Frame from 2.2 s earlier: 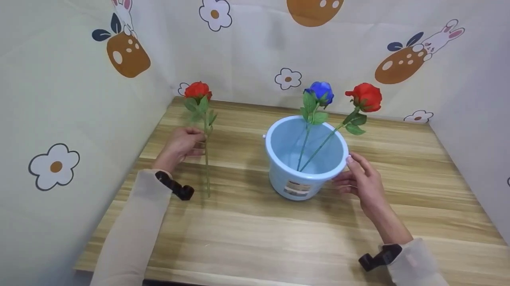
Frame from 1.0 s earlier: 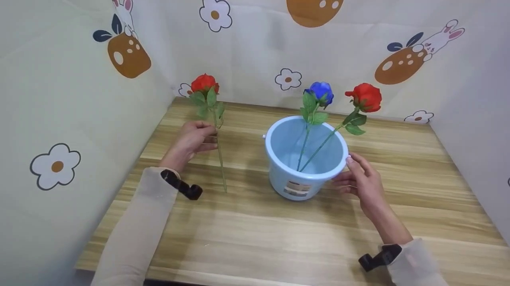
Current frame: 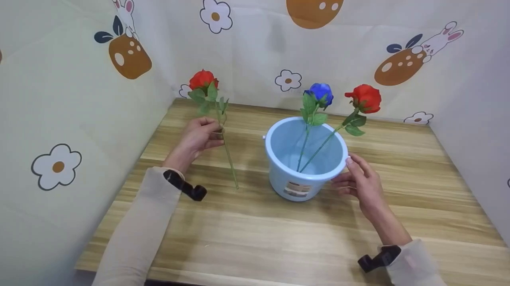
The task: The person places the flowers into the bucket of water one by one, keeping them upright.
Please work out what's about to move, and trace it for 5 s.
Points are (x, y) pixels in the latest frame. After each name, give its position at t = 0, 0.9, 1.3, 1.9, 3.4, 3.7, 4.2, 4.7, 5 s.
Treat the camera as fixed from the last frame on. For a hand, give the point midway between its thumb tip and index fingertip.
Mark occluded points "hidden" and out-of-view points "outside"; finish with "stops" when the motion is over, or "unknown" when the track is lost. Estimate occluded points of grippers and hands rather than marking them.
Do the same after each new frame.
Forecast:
red artificial rose: (220, 123) (225, 121) (229, 121) (232, 119) (234, 116) (233, 114) (234, 111) (234, 108) (234, 106)
left hand: (218, 128) (223, 126) (227, 125) (230, 123) (231, 118) (232, 117) (233, 115) (234, 113) (237, 112)

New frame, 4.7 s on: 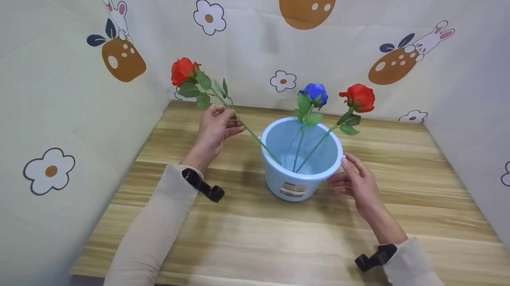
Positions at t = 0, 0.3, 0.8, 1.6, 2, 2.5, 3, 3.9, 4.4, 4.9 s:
red artificial rose: (229, 110) (229, 107) (233, 104) (244, 102) (251, 102) (262, 105) (268, 108) (271, 111) (272, 113) (274, 116)
left hand: (229, 114) (231, 113) (235, 112) (246, 113) (252, 115) (262, 121) (268, 124) (270, 128) (271, 131) (273, 134)

